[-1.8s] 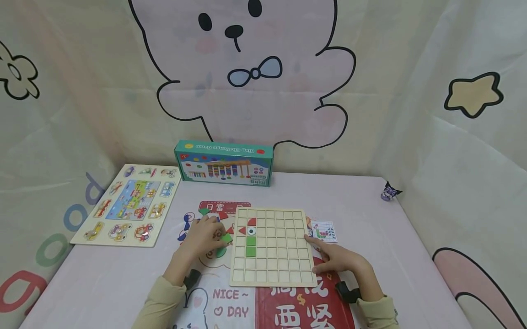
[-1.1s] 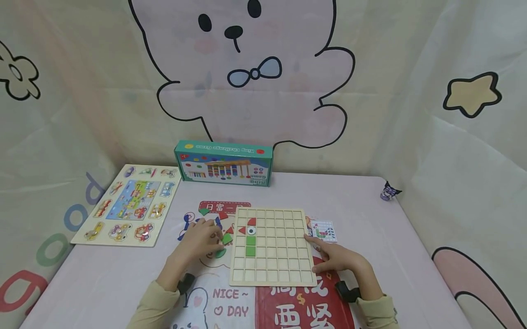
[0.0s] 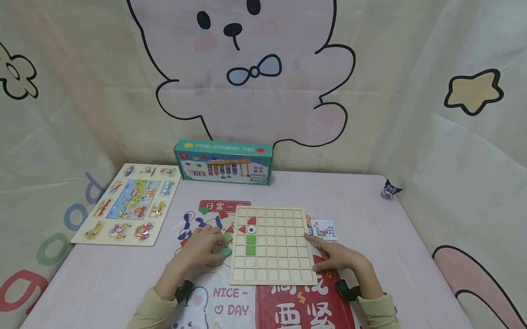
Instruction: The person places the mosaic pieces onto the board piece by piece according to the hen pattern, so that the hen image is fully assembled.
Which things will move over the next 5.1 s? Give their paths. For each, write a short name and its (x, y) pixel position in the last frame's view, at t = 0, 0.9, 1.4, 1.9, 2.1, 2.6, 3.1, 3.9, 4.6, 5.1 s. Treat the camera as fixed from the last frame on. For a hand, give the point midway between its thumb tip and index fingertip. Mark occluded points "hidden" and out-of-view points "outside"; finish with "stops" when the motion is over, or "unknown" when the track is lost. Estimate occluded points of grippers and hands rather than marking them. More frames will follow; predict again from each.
green quarter-circle tile: (226, 251) (244, 261) (247, 261) stops
light green square tile: (228, 237) hidden hidden hidden hidden hidden (226, 238) (227, 237) (244, 247) (256, 260)
left hand: (229, 254) (248, 264) (250, 261) (250, 260) (252, 260) (248, 252) (235, 245) (229, 241) (247, 250) (260, 262)

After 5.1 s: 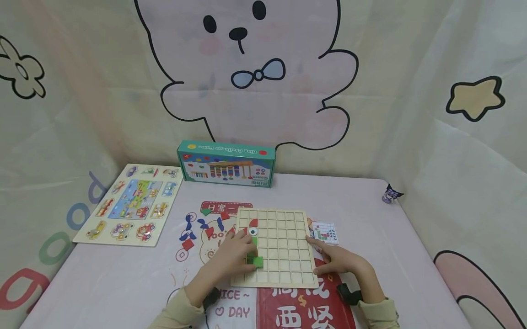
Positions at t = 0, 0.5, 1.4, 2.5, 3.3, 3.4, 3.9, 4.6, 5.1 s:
green quarter-circle tile: (205, 212) (205, 212) (205, 212) (206, 212) (204, 209) (209, 208) (213, 207) (219, 212) (232, 221)
left hand: (261, 263) (266, 266) (260, 259) (213, 221) (210, 214) (211, 213) (215, 210) (219, 215) (233, 224)

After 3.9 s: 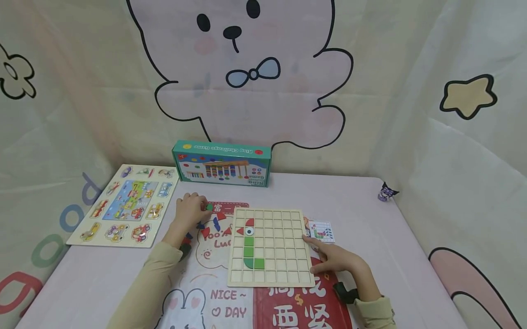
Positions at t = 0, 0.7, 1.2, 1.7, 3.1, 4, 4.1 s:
green quarter-circle tile: (209, 207) (214, 212) (228, 221) (243, 232) (269, 263) stops
left hand: (211, 210) (215, 215) (229, 224) (244, 235) (273, 266) stops

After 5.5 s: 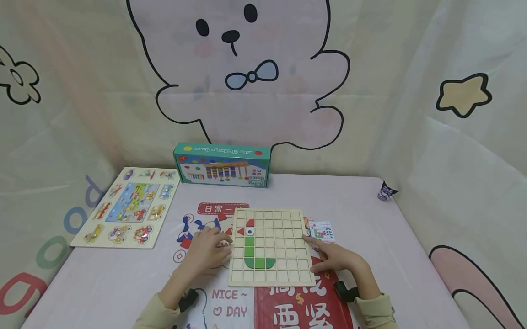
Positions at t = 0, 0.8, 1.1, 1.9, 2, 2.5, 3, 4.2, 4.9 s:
red quarter-circle tile: (207, 234) (207, 234) (207, 234) (211, 235) (213, 235) (227, 238) (239, 244) (256, 251) (260, 252)
left hand: (233, 249) (208, 240) (205, 237) (211, 239) (214, 239) (227, 241) (241, 245) (258, 250) (264, 251)

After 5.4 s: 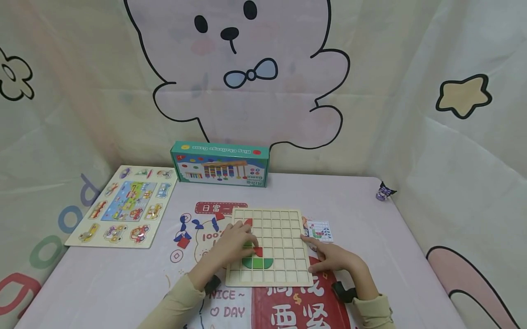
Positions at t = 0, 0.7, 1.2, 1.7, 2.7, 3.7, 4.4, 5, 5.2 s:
red square tile: (183, 243) (183, 243) (183, 242) (183, 242) (185, 245) (211, 251) (236, 250) (252, 249) (257, 250)
left hand: (260, 251) (238, 247) (215, 246) (193, 245) (185, 249) (212, 256) (237, 253) (254, 253) (259, 253)

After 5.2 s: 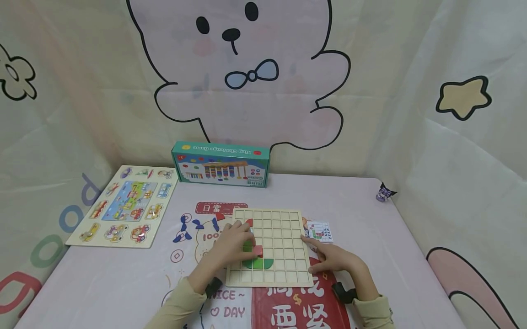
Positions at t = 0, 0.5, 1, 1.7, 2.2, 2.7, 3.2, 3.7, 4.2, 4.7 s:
red square tile: (257, 250) (267, 251) stops
left hand: (260, 253) (269, 254) (270, 256) (265, 249) (246, 238) (227, 226) (221, 222) (228, 218) (228, 217) (232, 220)

